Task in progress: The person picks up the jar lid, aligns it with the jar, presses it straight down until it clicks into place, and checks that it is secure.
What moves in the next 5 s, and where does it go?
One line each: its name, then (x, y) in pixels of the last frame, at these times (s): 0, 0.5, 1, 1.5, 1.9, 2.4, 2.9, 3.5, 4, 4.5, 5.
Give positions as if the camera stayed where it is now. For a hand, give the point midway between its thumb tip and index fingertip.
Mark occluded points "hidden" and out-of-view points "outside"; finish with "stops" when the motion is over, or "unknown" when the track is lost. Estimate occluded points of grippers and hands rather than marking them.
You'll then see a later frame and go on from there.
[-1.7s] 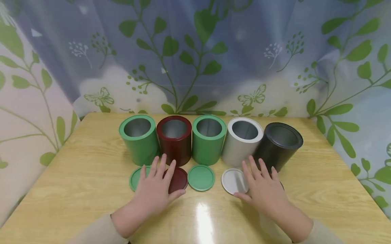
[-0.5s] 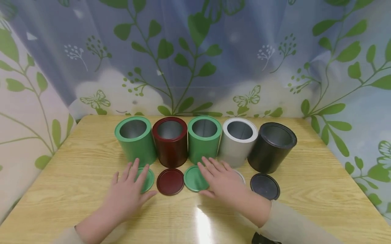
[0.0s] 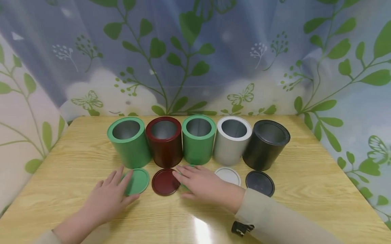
green round lid: (135, 181) (135, 181) (135, 181) (135, 182) (134, 182) (134, 182) (134, 176) (131, 167) (128, 156) (128, 145) (127, 139)
left hand: (139, 180) (140, 180) (142, 181) (141, 183) (141, 184) (138, 185) (139, 179) (134, 172) (132, 162) (132, 152) (132, 145)
right hand: (178, 181) (158, 181) (149, 176) (144, 180) (142, 182) (142, 182) (142, 178) unknown

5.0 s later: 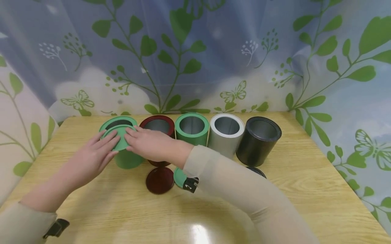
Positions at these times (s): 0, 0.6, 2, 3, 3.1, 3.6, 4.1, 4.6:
green round lid: (119, 138) (119, 133) (118, 129) (119, 132) stops
left hand: (125, 144) (124, 141) (122, 135) (122, 136) (123, 138) (126, 133) stops
right hand: (130, 142) (130, 138) (130, 130) (130, 133) stops

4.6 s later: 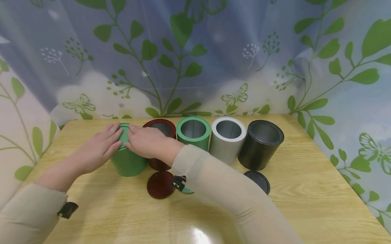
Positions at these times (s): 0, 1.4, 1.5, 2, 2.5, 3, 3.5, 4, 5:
left hand: (127, 136) (125, 138) (125, 138) (126, 138) (126, 137) (127, 138) (131, 146) (129, 149) (129, 146)

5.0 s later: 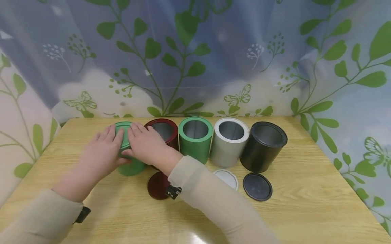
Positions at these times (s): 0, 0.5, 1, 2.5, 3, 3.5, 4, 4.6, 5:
left hand: (131, 145) (131, 145) (130, 145) (129, 143) (123, 153) (123, 156) (123, 150) (130, 146) (133, 139)

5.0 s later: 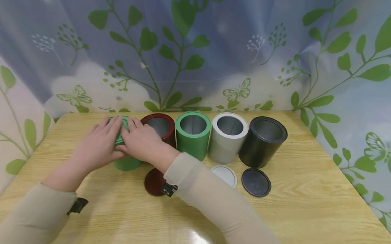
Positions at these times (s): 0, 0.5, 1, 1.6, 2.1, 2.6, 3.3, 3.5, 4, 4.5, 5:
left hand: (129, 135) (129, 135) (128, 135) (126, 134) (120, 138) (119, 137) (130, 158) (137, 165) (151, 174) (160, 180) (161, 181)
right hand: (123, 136) (124, 135) (126, 138) (128, 135) (126, 139) (127, 140) (144, 161) (150, 167) (167, 175) (170, 179) (169, 178)

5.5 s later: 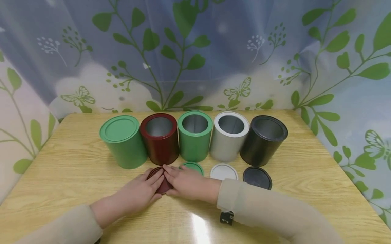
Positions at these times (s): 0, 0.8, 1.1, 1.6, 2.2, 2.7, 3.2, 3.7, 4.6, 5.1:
dark red round lid: (161, 180) (158, 173) (158, 170) (157, 164) (157, 155) (157, 145) (158, 137) (159, 129) (159, 125) (159, 125)
left hand: (164, 182) (163, 177) (164, 174) (163, 168) (162, 159) (162, 149) (161, 142) (161, 134) (161, 129) (161, 129)

